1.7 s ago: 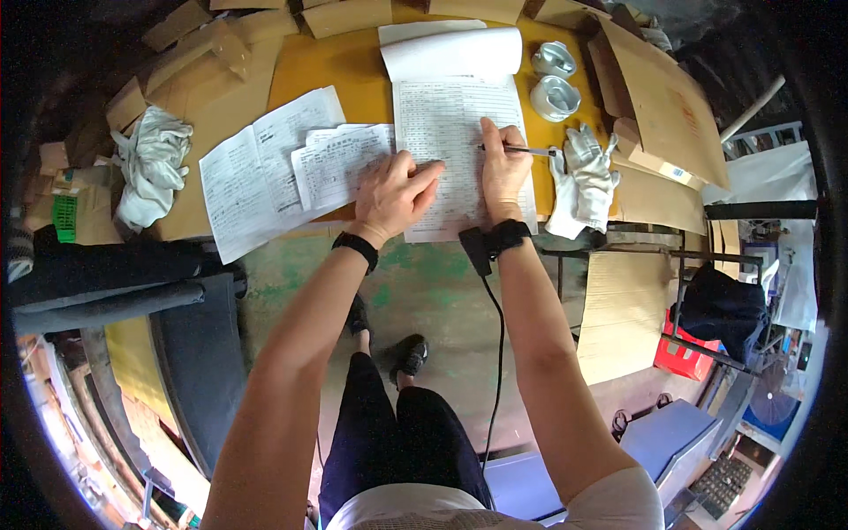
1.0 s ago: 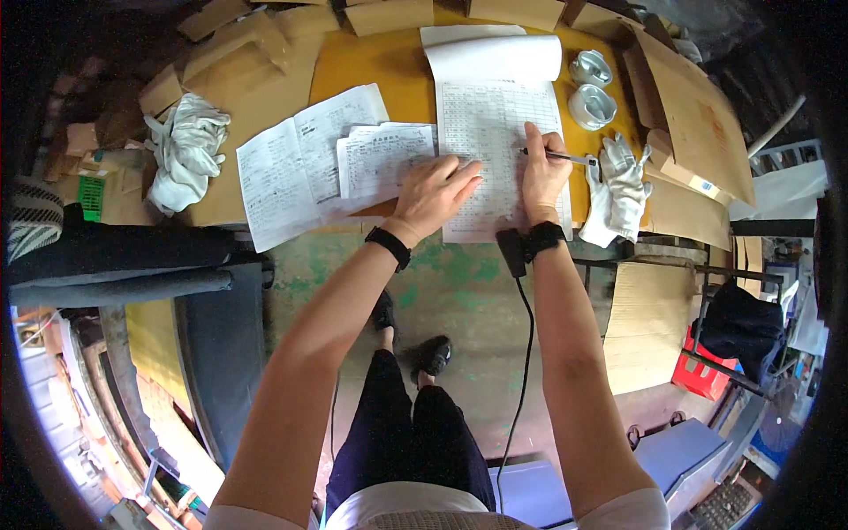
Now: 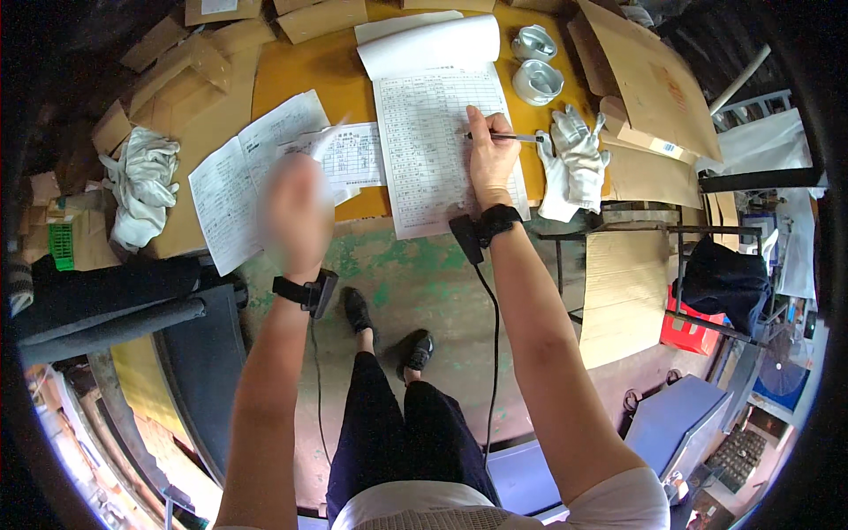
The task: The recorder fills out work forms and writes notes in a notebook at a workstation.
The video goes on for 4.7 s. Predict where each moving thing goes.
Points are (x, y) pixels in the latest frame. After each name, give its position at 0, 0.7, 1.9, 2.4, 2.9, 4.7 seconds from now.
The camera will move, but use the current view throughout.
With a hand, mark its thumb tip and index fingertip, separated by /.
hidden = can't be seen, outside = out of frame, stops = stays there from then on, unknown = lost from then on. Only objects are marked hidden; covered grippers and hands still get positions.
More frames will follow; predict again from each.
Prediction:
small white paper slip: (311, 146) (342, 171) (336, 165) stops
left hand: (312, 166)/(309, 161) (318, 187)/(321, 191) (330, 192)/(338, 198) (337, 189)/(345, 191) (431, 176)/(438, 158) (430, 176)/(436, 162)

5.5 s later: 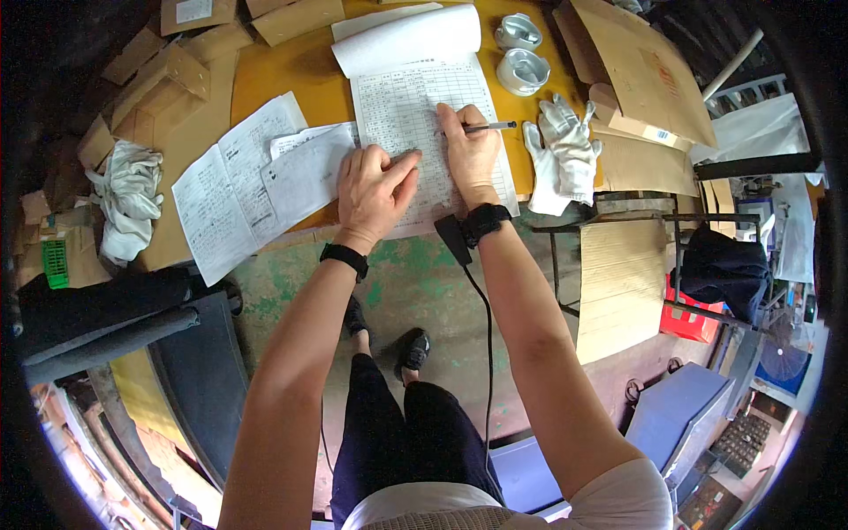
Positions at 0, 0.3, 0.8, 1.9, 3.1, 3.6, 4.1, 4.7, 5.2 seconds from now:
right hand: (441, 109)/(452, 129) (445, 108)/(454, 129) (440, 109)/(452, 131) (441, 110)/(452, 130) (439, 111)/(451, 130) (458, 105)/(459, 130) stops

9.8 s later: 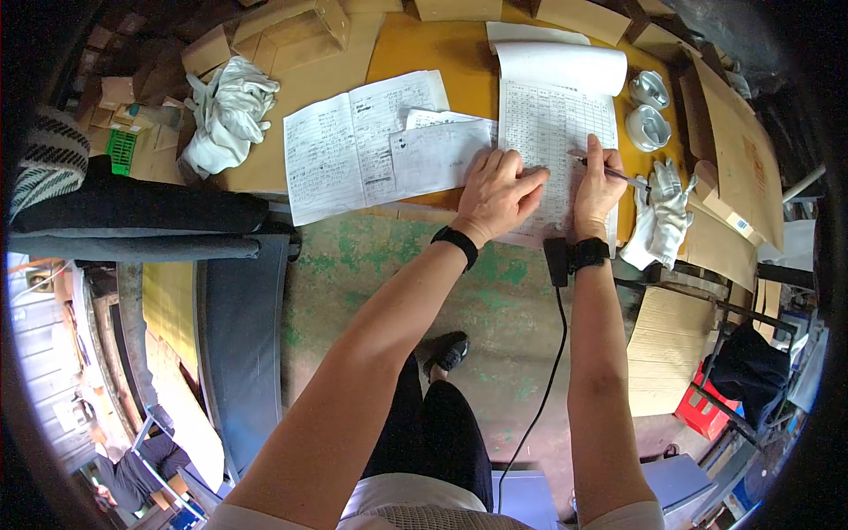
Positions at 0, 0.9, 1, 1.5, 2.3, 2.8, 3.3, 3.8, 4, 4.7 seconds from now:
ballpoint pen: (612, 172) (612, 171) (609, 171) (609, 171) (610, 172) (610, 170) (610, 170) (621, 168) (623, 162) (648, 171)
left hand: (537, 187)/(546, 177) (538, 187)/(545, 178) (537, 188)/(545, 177) (535, 182)/(529, 176) (513, 142)/(520, 145) (466, 145)/(469, 129) (410, 143)/(385, 115) (424, 164)/(403, 121) (420, 172)/(412, 147) (417, 183)/(420, 160)
right hand: (593, 138)/(588, 164) (592, 139)/(588, 163) (591, 138)/(587, 162) (589, 137)/(587, 161) (590, 138)/(588, 163) (590, 138)/(588, 163) (589, 138)/(587, 161) (624, 136)/(613, 158) (636, 143)/(623, 152) (661, 170)/(649, 164)

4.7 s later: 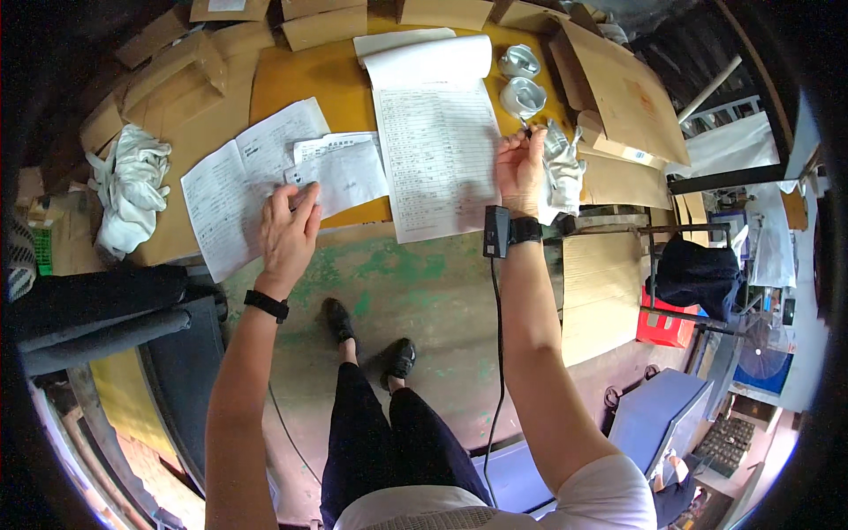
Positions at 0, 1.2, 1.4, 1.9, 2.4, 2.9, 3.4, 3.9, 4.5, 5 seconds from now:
ballpoint pen: (533, 135) (348, 150) (342, 153) stops
right hand: (545, 131)/(532, 129) (303, 147)/(318, 159) (303, 149)/(321, 160) stops

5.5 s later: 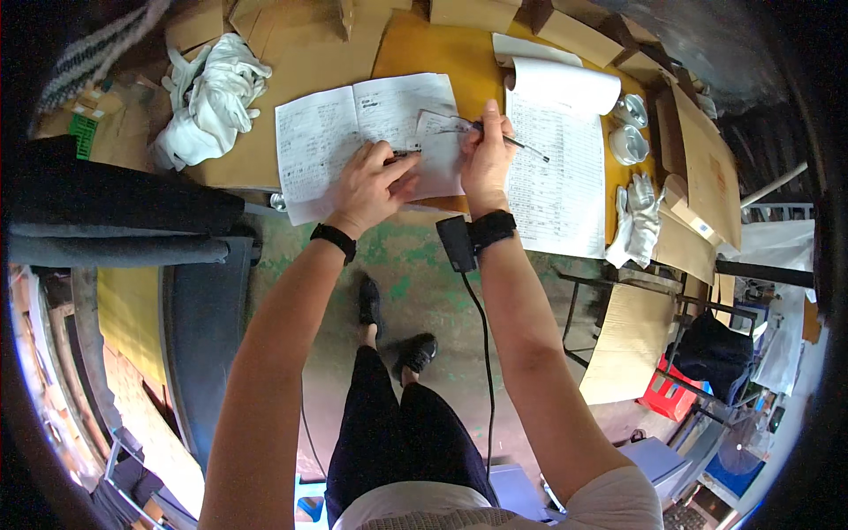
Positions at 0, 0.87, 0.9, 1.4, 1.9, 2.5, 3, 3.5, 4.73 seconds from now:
ballpoint pen: (509, 139) (620, 227) (621, 228) (621, 207) (595, 180) (584, 177) stops
left hand: (412, 181)/(416, 162) (437, 162)/(448, 147) (453, 165)/(466, 151) (537, 192)/(547, 185) (540, 196)/(553, 175) stops
right hand: (495, 103)/(493, 131) (613, 194)/(603, 207) (614, 195)/(604, 207) (603, 174)/(599, 189) (574, 150)/(571, 167) (565, 150)/(565, 169) stops

